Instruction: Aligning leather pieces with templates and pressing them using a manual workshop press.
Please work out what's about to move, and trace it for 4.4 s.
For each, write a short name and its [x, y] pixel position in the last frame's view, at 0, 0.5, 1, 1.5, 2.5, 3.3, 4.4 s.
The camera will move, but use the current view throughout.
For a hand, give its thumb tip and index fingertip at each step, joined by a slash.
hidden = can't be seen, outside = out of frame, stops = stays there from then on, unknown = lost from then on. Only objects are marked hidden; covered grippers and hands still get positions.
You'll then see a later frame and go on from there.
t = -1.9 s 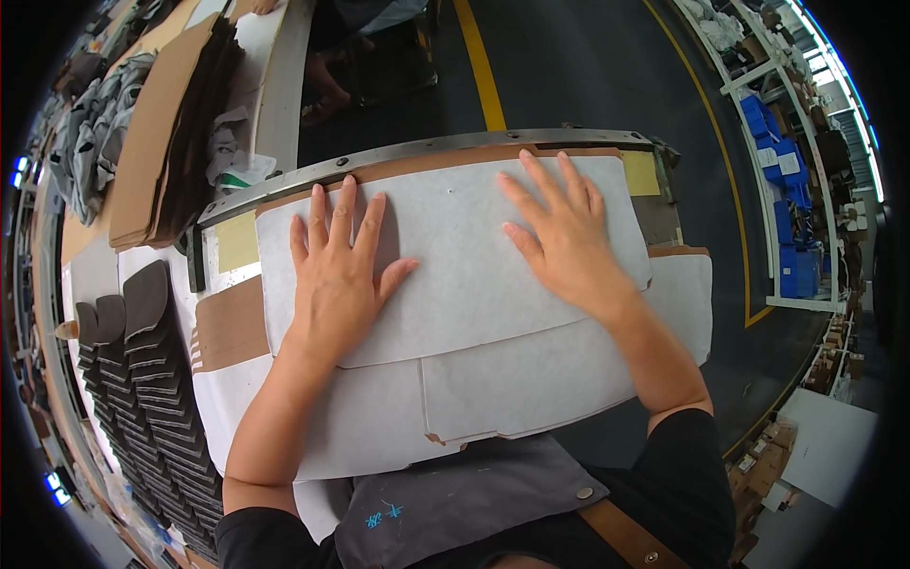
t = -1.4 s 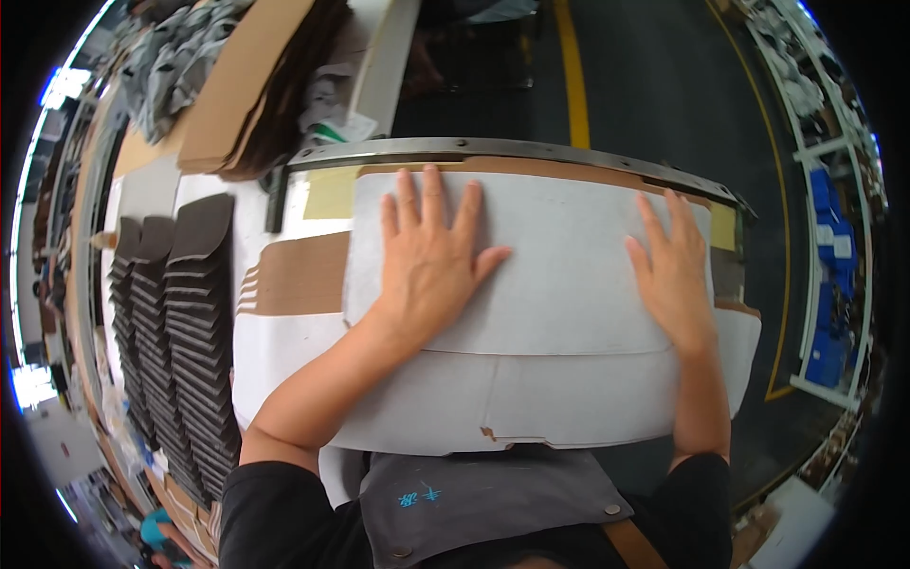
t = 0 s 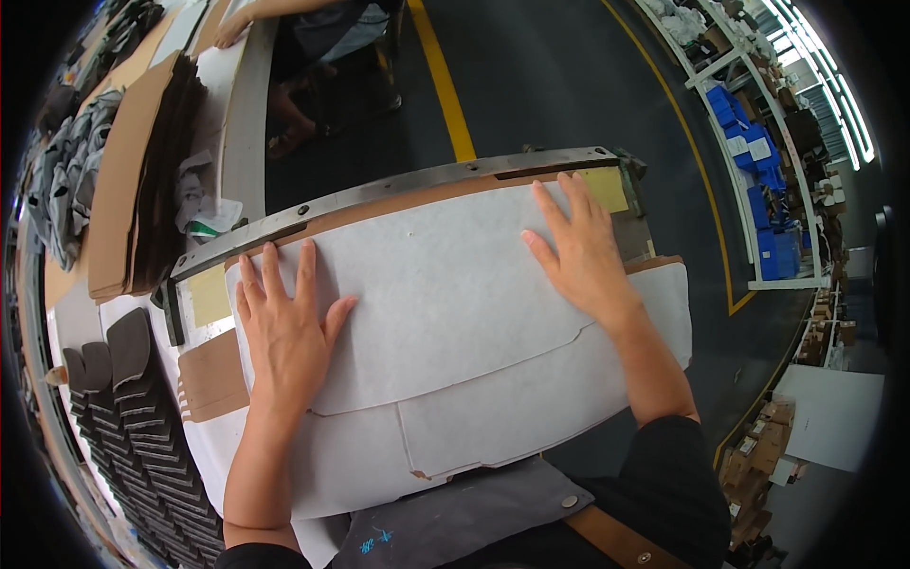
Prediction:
left hand: [343, 298]/[304, 246] [352, 290]/[311, 238] [367, 290]/[333, 239] [379, 294]/[343, 237] [395, 298]/[358, 243] [384, 305]/[350, 245] [387, 303]/[351, 245]

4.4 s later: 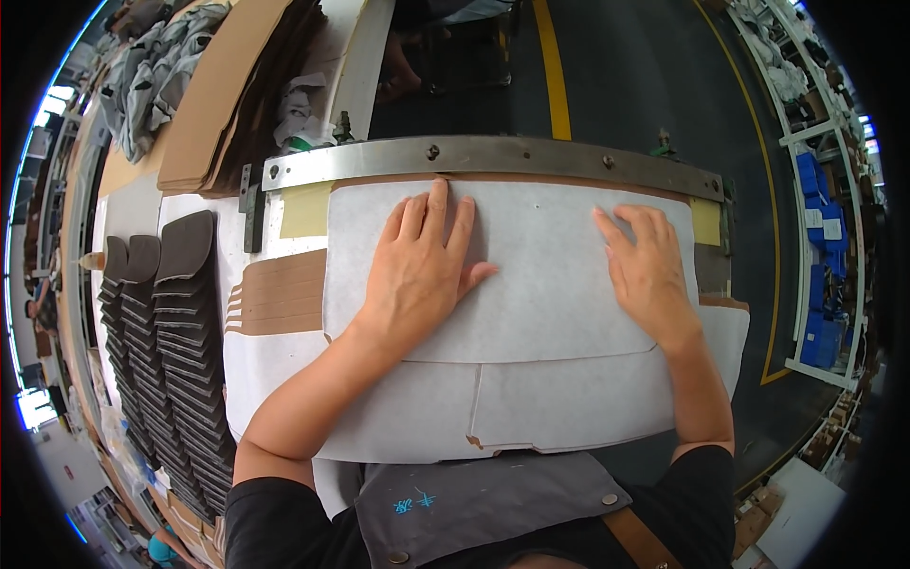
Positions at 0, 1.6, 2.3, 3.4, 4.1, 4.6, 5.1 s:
left hand: [484, 265]/[467, 200] [483, 255]/[442, 187] [482, 256]/[456, 188] [471, 261]/[447, 200] [439, 229]/[415, 172] [434, 224]/[420, 168] [438, 198]/[439, 158]
right hand: [613, 252]/[599, 216] [615, 253]/[599, 217] [617, 253]/[600, 216] [615, 251]/[599, 216] [612, 236]/[632, 184] [621, 204]/[634, 184] [630, 193]/[636, 187]

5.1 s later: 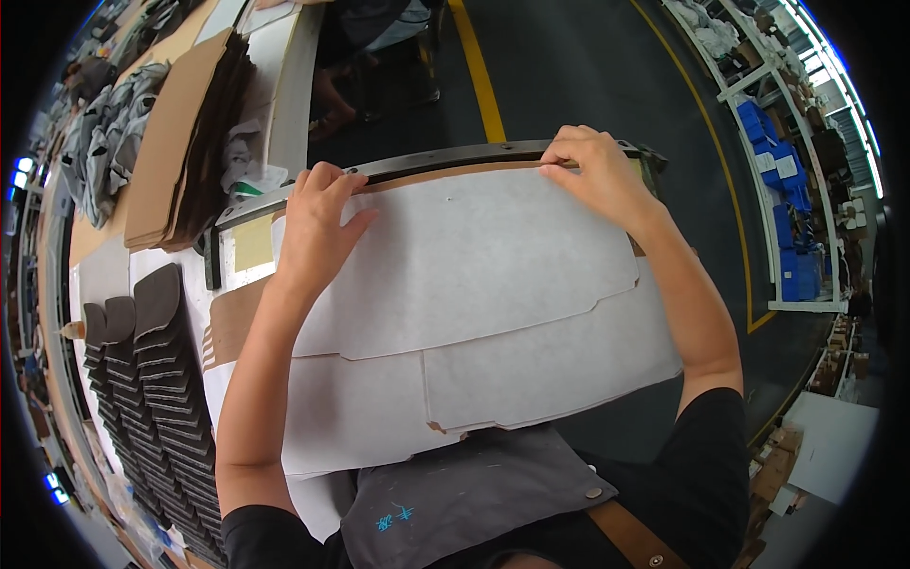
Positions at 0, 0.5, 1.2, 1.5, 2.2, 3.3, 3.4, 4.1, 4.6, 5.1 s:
white-backed brown leather panel: [456, 256] [456, 254] [451, 272] [482, 275] [556, 331] [555, 324] [543, 368] stops
white-backed brown leather panel: [334, 403] [334, 403] [334, 403] [334, 403] [334, 403] [317, 410] [315, 417] [388, 368] [437, 272] [433, 268]
left hand: [369, 215]/[362, 179] [336, 199]/[339, 189] [332, 205]/[328, 204] [337, 230]/[333, 243] [412, 289]/[397, 290] [360, 318]/[352, 307] [353, 332]/[347, 323] [217, 355]/[210, 343] [291, 231]/[285, 222] [410, 275]/[402, 218]
right hand: [546, 172]/[552, 165] [591, 164]/[591, 165] [600, 174]/[604, 177] [749, 199]/[745, 197] [671, 250]/[675, 251] [511, 273]/[499, 244] [484, 291]/[473, 254] [489, 276]/[479, 281] [599, 171]/[598, 183] [522, 222]/[505, 189]

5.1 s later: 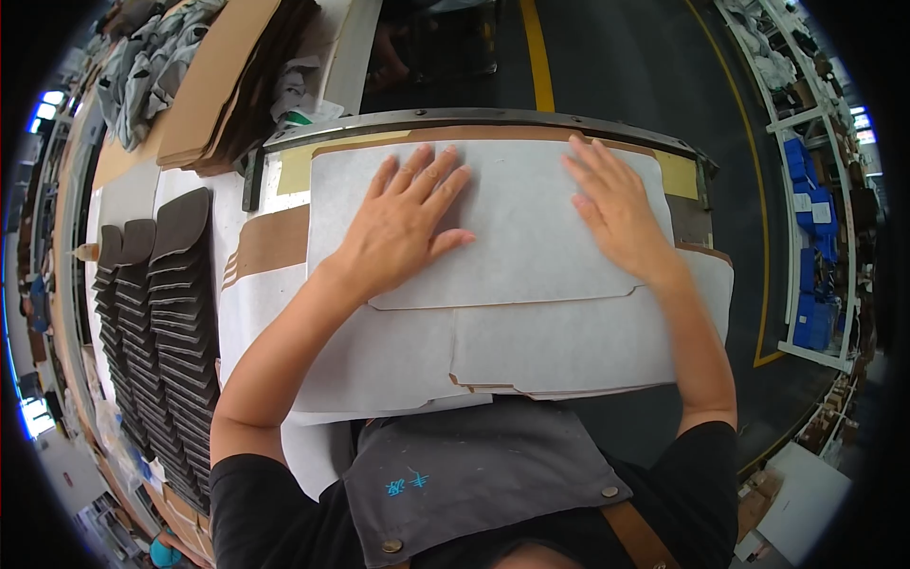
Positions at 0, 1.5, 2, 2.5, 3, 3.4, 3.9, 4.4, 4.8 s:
left hand: [459, 229]/[461, 170] [459, 226]/[449, 166] [463, 215]/[432, 156] [455, 215]/[424, 156] [444, 218]/[419, 156] [438, 221]/[429, 158] [455, 218]/[434, 158] [451, 224]/[431, 165] [448, 225]/[431, 166]
right hand: [577, 197]/[567, 163] [569, 207]/[573, 165] [587, 207]/[586, 164] [589, 209]/[589, 164] [578, 213]/[580, 165] [574, 210]/[579, 165] [580, 211]/[585, 167] [579, 215]/[585, 175] [578, 214]/[584, 175]

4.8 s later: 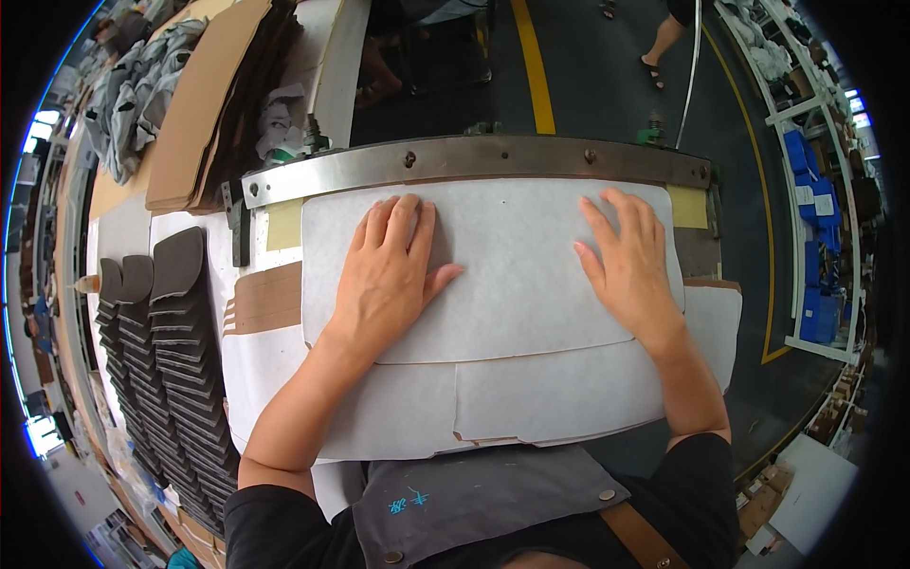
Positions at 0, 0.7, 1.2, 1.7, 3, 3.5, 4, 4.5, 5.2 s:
left hand: [447, 266]/[426, 206] [452, 267]/[429, 205] [441, 269]/[416, 205] [442, 259]/[398, 194] [395, 224]/[374, 190] [382, 193]/[390, 169] [390, 185]/[388, 180] [379, 183]/[374, 182] [382, 179]/[374, 185]
right hand: [582, 247]/[588, 206] [584, 250]/[591, 205] [577, 251]/[583, 207] [587, 248]/[592, 204] [589, 197]/[593, 177] [597, 187]/[600, 180] [602, 190]/[601, 181] [606, 186]/[598, 176] [606, 180]/[599, 178]

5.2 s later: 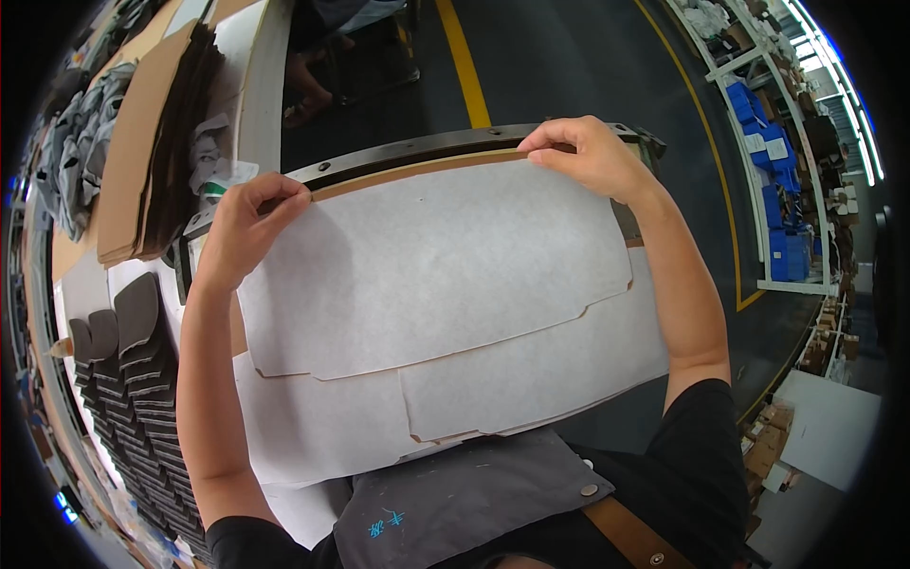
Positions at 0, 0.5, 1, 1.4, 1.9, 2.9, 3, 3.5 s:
white-backed brown leather panel: [438, 257] [437, 256] [435, 258] [431, 258] [429, 260] [545, 309] [565, 301] [554, 304]
left hand: [304, 195]/[299, 202] [302, 190]/[298, 205] [298, 189]/[318, 188] [319, 201]/[316, 196] [301, 209]/[291, 212] [408, 274]/[398, 264] [414, 278]/[404, 272] [336, 310]/[325, 277]
right hand: [531, 156]/[524, 155] [536, 154]/[529, 160] [544, 145]/[545, 155] [537, 154]/[542, 158] [557, 152]/[563, 163] [668, 226]/[669, 231] [682, 212]/[685, 218] [642, 223]/[646, 213]

